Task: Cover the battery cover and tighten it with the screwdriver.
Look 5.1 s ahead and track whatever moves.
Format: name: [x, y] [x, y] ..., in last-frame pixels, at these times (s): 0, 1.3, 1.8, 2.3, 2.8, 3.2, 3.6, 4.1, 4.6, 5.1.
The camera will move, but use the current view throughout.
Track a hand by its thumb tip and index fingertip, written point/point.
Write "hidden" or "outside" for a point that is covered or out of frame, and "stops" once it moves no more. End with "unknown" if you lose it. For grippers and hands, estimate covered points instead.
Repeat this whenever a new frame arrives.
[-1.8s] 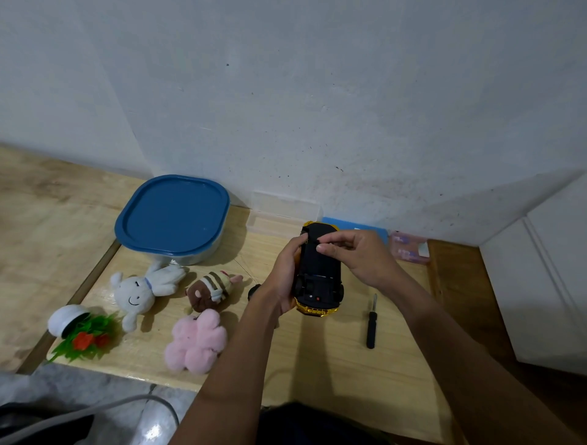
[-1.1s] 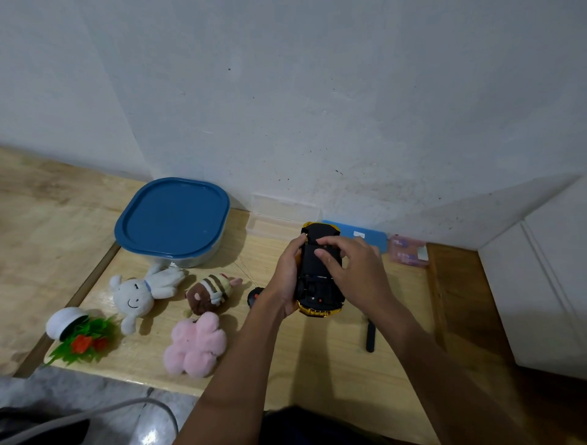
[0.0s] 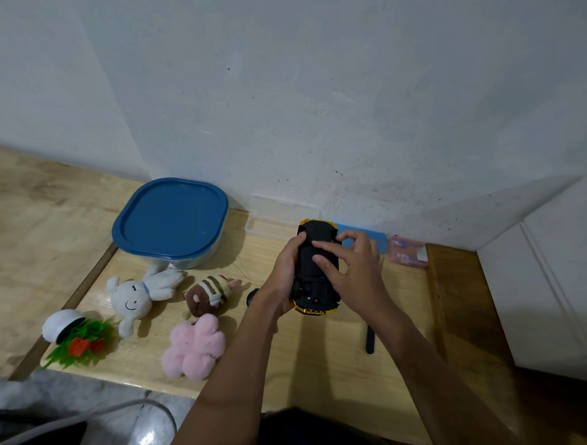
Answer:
gold toy car: [316, 267] [328, 269] [329, 276] [319, 263] [314, 259] stops
black-handled screwdriver: [371, 332] [371, 332] [373, 325] [366, 267] [352, 261] [351, 260] [352, 261] [353, 261] [354, 261] [359, 251]
left hand: [307, 235]/[332, 246] [329, 252]/[335, 247] [339, 265]/[336, 257] [326, 253]/[321, 242] [319, 251]/[315, 235] [322, 251]/[316, 233] stops
right hand: [316, 254]/[315, 238] [339, 258]/[332, 254] [366, 318]/[379, 336] [364, 270]/[358, 275] [352, 261]/[346, 266] [352, 260]/[346, 266] [352, 261]/[345, 266] [355, 260]/[347, 265] [355, 259]/[350, 266] [359, 249]/[368, 254]

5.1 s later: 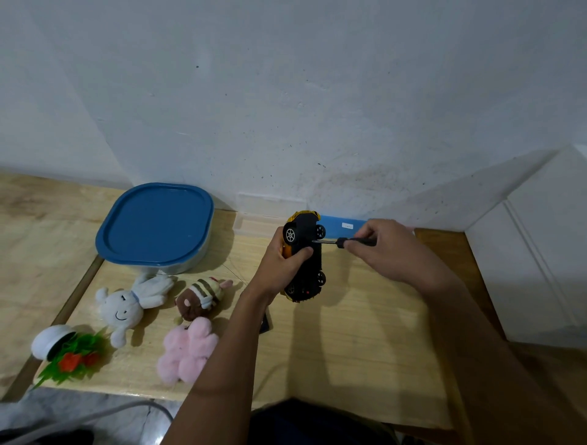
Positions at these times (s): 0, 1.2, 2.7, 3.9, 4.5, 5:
gold toy car: [302, 256] [291, 239] [287, 238] [282, 236] [281, 237] [286, 238]
black-handled screwdriver: [342, 242] [330, 223] [330, 224] [323, 223] [322, 225] [326, 220]
left hand: [311, 246]/[304, 225] [299, 229]/[293, 211] [297, 228]/[291, 208] [291, 225]/[286, 207] [290, 227]/[284, 208] [297, 227]/[291, 203]
right hand: [343, 240]/[353, 244] [332, 222]/[342, 222] [332, 220]/[343, 228] [330, 214]/[338, 228] [325, 232]/[334, 220] [333, 206]/[343, 225]

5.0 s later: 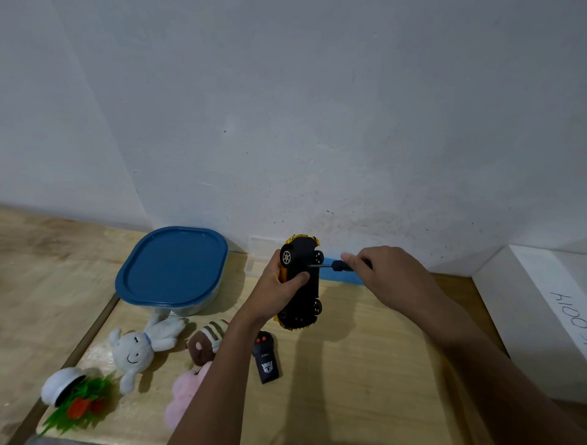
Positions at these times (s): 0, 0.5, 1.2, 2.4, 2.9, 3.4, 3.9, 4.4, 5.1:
right hand: [344, 253]/[353, 270] [344, 256]/[362, 276] [347, 272]/[358, 260] [341, 261]/[350, 263] [350, 248]/[366, 278] [351, 247]/[357, 268] [344, 267]/[350, 266] [347, 273]/[358, 270] [344, 266]/[354, 281]

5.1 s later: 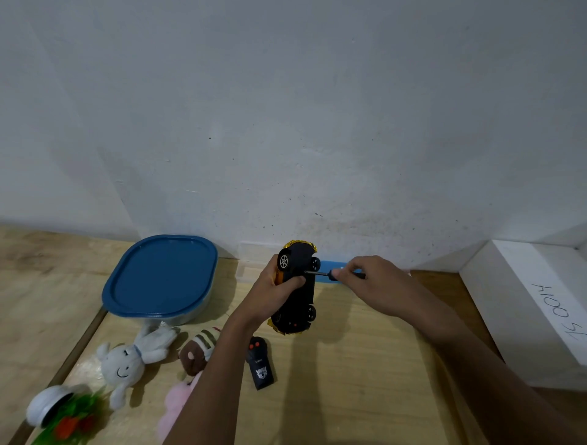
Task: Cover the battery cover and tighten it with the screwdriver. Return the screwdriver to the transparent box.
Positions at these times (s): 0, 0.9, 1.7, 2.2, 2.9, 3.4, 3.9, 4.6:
gold toy car: [294, 286] [305, 326] [322, 344] [323, 345] [326, 361] stops
black-handled screwdriver: [335, 274] [364, 319] [376, 320] [368, 311] [314, 284] [269, 271] [267, 266] [267, 266]
small transparent hinged box: [257, 263] [257, 263] [257, 263] [257, 263] [257, 263] [263, 240] [256, 240] [262, 254]
left hand: [304, 275]/[302, 254] [321, 311]/[302, 302] [336, 333]/[315, 317] [336, 335]/[315, 315] [243, 266]/[231, 271] [237, 274]/[241, 280] [237, 273]/[242, 278] [239, 268]/[243, 277]
right hand: [334, 268]/[344, 282] [355, 322]/[354, 330] [369, 325]/[367, 332] [362, 315]/[359, 322] [316, 291]/[309, 287] [277, 275]/[270, 269] [274, 265]/[275, 246] [273, 282]/[269, 273]

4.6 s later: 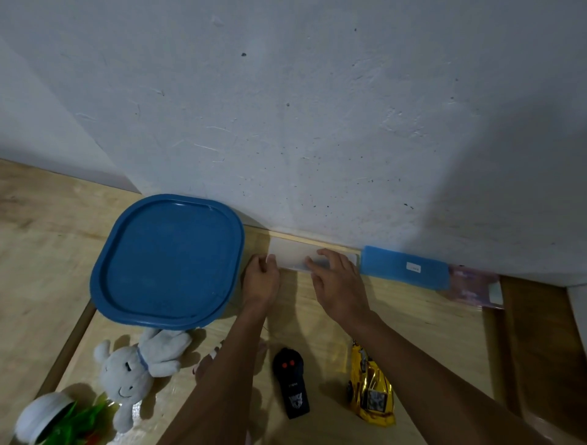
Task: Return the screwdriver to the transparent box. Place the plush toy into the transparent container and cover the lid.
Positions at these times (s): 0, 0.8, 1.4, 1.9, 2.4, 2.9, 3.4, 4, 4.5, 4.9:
small transparent hinged box: [312, 256] [315, 247] [289, 265] stops
blue container lid: [168, 261] [168, 261] [168, 261] [168, 261] [157, 264] [96, 255] [295, 315] [323, 334] [306, 415] [306, 415]
large transparent container: [177, 332] [177, 332] [177, 332] [177, 332] [154, 324] [152, 285] [162, 278] [157, 284] [147, 298] [147, 298]
small artificial plant in white pot: [57, 423] [57, 423] [57, 423] [57, 423] [57, 423] [57, 423] [57, 423] [57, 423] [57, 423] [47, 436]
pink flower plush: [219, 442] [219, 442] [219, 442] [219, 442] [219, 442] [219, 442] [219, 442] [219, 442] [219, 442] outside
left hand: [272, 252]/[277, 262] [275, 243]/[277, 248] [291, 246]/[280, 240] [141, 319]/[70, 302] [154, 321]/[121, 283] [155, 325]/[114, 275] [109, 294]/[116, 283] [109, 292]/[113, 286] [140, 369]/[96, 341] [149, 388]/[111, 368]
right hand: [315, 273]/[310, 258] [324, 266]/[322, 245] [316, 260]/[316, 247] [208, 323]/[192, 286] [200, 322]/[175, 285] [172, 273]/[152, 257] [335, 348]/[319, 322] [322, 372]/[331, 319] outside/[239, 384] outside/[217, 423]

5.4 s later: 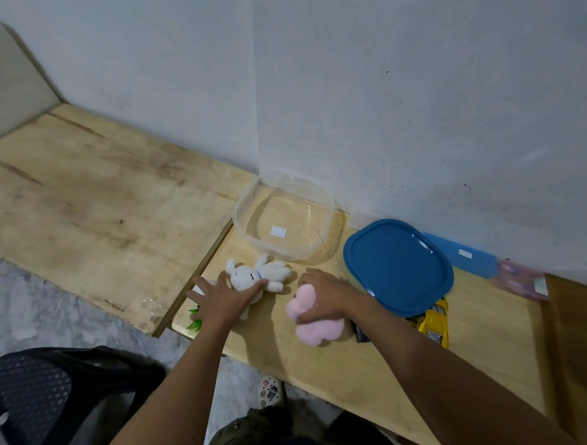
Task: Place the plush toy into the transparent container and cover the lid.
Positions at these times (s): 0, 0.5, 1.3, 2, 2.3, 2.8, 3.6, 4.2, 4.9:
white bunny plush: [255, 277] [258, 275] [261, 277] [261, 278] [255, 279] [238, 208] [288, 198] stops
small artificial plant in white pot: [198, 306] [212, 298] [218, 299] [215, 298] [217, 284] [220, 254] [266, 196] [261, 199] [268, 207]
pink flower plush: [315, 317] [321, 334] [335, 338] [332, 341] [333, 342] [336, 248] [312, 229] [285, 235] [289, 242]
brown striped bee plush: [319, 297] [321, 301] [337, 304] [326, 306] [322, 309] [338, 209] [311, 197] [284, 210] [291, 217]
black remote control: [360, 330] [360, 330] [362, 301] [349, 295] [345, 293] [367, 206] [339, 189] [305, 200] [311, 197]
left hand: [268, 280]/[226, 272] [272, 285]/[238, 275] [277, 287]/[243, 280] [275, 290]/[243, 278] [267, 292]/[239, 285] [252, 225]/[240, 224] [264, 192]/[251, 179] [249, 193]/[230, 176] [270, 183]/[279, 181]
right hand: [295, 322]/[298, 285] [307, 331]/[326, 305] [322, 327]/[332, 298] [320, 331]/[324, 297] [320, 334]/[323, 295] [326, 238]/[339, 203] [299, 212]/[317, 185] [266, 223]/[288, 200] [313, 197]/[314, 187]

